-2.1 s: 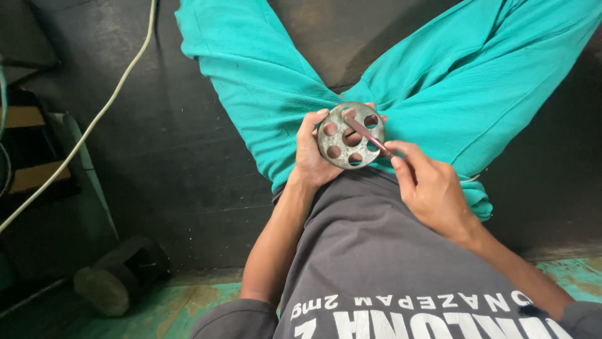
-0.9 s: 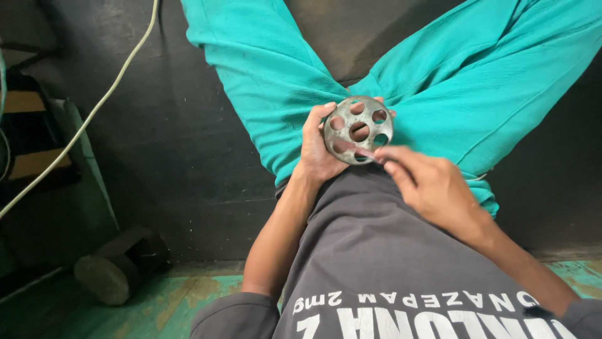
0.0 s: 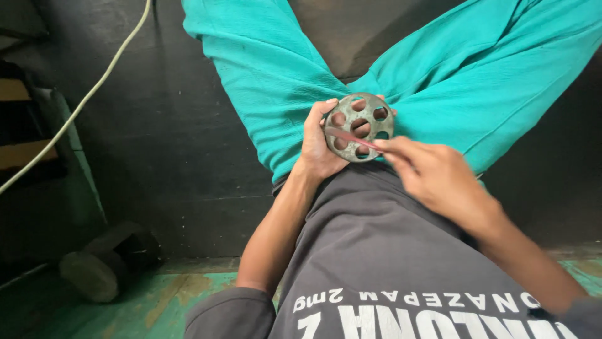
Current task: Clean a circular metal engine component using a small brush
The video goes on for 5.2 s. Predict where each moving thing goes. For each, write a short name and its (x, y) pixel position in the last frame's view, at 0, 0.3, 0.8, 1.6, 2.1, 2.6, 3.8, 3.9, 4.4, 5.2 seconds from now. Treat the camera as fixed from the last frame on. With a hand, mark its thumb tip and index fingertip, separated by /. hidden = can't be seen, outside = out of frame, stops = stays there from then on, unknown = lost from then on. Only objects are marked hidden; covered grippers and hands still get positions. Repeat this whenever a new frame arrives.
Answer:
small red toothbrush: (373, 147) (394, 153) (387, 167) (376, 160) (419, 165) (427, 146) (392, 147) (396, 148) (416, 138) (412, 145)
left hand: (333, 101)/(378, 98) (332, 101)/(377, 97) (329, 102)/(376, 97) (328, 100)/(373, 97) (321, 95)/(370, 92) (326, 99)/(372, 93) (323, 90)/(353, 96) (324, 96)/(355, 97) (326, 98)/(360, 97) (339, 104)/(383, 111)
right hand: (391, 161)/(379, 147) (412, 167)/(402, 154) (405, 179)/(393, 166) (400, 173)/(381, 156) (442, 178)/(424, 161) (443, 157)/(436, 146) (406, 158)/(394, 148) (415, 164)/(403, 152) (431, 149)/(421, 133) (432, 154)/(417, 136)

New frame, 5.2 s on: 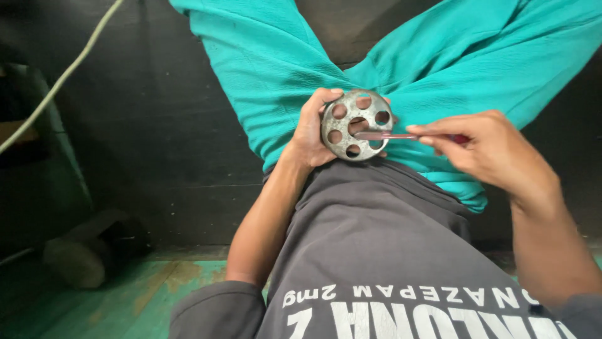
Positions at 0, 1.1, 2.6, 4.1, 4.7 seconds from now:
round metal clutch bell with holes: (357, 125) (363, 138) (365, 135) (360, 132) (359, 118)
small red toothbrush: (410, 137) (420, 114) (428, 99) (408, 119) (402, 122)
left hand: (336, 92)/(382, 101) (347, 102)/(365, 112) (349, 98)/(367, 113) (344, 90)/(367, 108) (333, 83)/(361, 91)
right hand: (430, 146)/(416, 128) (439, 109)/(447, 95) (450, 94)/(458, 74) (423, 120)/(423, 115) (415, 131)/(418, 130)

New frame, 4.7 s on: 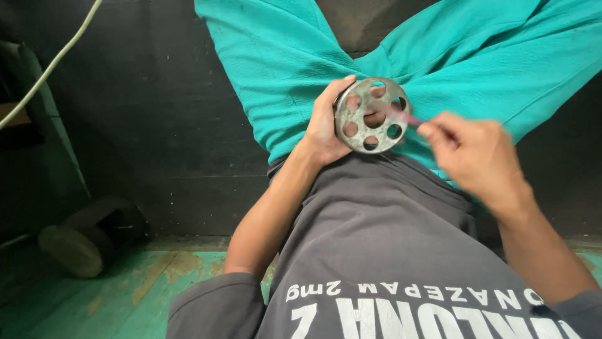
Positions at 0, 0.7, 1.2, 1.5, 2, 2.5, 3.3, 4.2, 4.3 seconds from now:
small red toothbrush: (415, 121) (405, 137) (418, 121) (414, 127) (411, 129) (409, 132) (424, 146) (400, 148) (396, 146)
left hand: (348, 78)/(376, 88) (358, 79)/(382, 95) (358, 81)/(381, 97) (362, 82)/(399, 96) (366, 73)/(375, 100) (369, 69)/(373, 97) (358, 82)/(393, 96) stops
right hand: (428, 131)/(431, 130) (414, 146)/(418, 146) (430, 133)/(431, 129) (426, 138)/(428, 137) (422, 139)/(425, 153) (423, 140)/(425, 153) (438, 152)/(437, 153) (415, 153)/(415, 155) (413, 151)/(413, 151)

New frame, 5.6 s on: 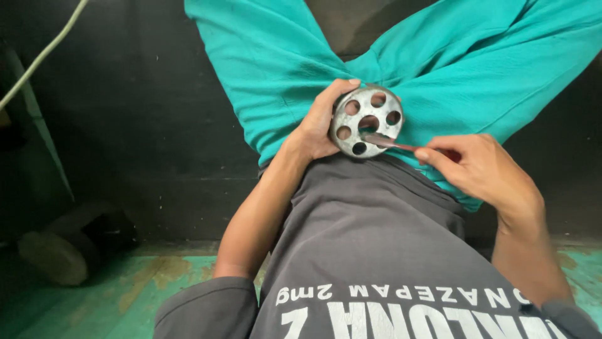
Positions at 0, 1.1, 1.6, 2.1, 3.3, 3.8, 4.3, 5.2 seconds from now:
small red toothbrush: (410, 148) (434, 138) (407, 140) (414, 142) (429, 146) (432, 143) (437, 137) (405, 145)
left hand: (351, 82)/(378, 99) (348, 80)/(376, 96) (347, 80)/(371, 97) (351, 83)/(389, 101) (351, 82)/(368, 102) (349, 82)/(367, 103) (352, 87)/(393, 108) (351, 81)/(390, 99)
right hand: (425, 156)/(429, 161) (451, 149)/(451, 152) (420, 146)/(426, 156) (431, 149)/(435, 156) (442, 154)/(446, 164) (449, 149)/(455, 161) (450, 138)/(462, 143) (422, 150)/(424, 163)

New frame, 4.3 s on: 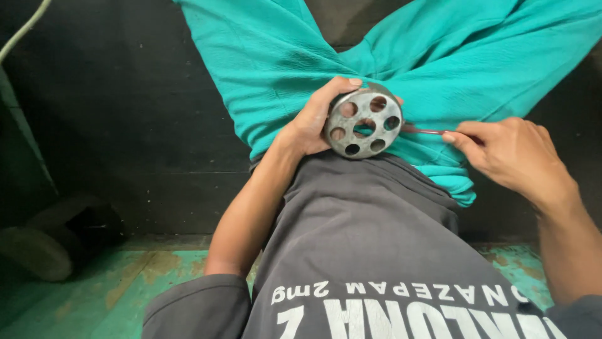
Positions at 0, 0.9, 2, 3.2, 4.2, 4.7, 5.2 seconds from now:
small red toothbrush: (438, 133) (406, 141) (423, 137) (435, 144) (436, 142) (408, 141) (451, 140)
right hand: (452, 135)/(463, 139) (422, 147)/(425, 159) (435, 140)/(439, 154) (449, 146)/(453, 153) (453, 139)/(466, 145) (428, 140)/(439, 148) (472, 143)/(484, 145)

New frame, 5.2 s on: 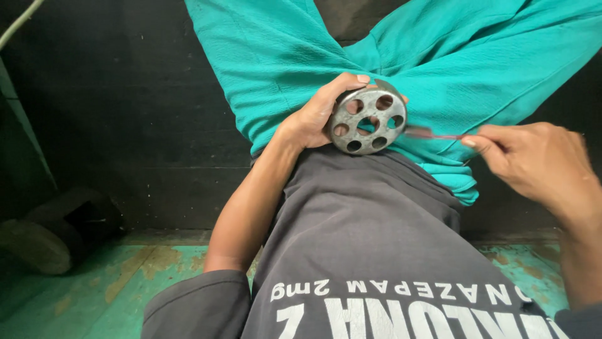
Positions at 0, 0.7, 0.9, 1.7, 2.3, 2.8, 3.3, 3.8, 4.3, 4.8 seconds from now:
round metal clutch bell with holes: (368, 120) (366, 120) (367, 119) (368, 118) (366, 114) (364, 117) (365, 111) (365, 112) (364, 106) (361, 102)
small red toothbrush: (453, 137) (421, 139) (442, 137) (436, 134) (413, 129) (449, 139) (412, 130) (430, 129) (443, 129) (414, 130)
left hand: (362, 78)/(396, 100) (361, 80)/(398, 99) (360, 77)/(394, 98) (361, 78)/(390, 97) (357, 70)/(395, 94) (357, 76)/(398, 99) (352, 67)/(388, 88) (353, 66)/(396, 89) (349, 62)/(375, 80) (345, 58)/(390, 75)
right hand: (476, 141)/(487, 143) (438, 139)/(446, 147) (463, 137)/(471, 141) (454, 134)/(465, 147) (430, 135)/(443, 153) (468, 144)/(477, 147) (431, 134)/(441, 154) (449, 142)/(446, 152) (458, 138)/(462, 163) (433, 140)/(436, 158)

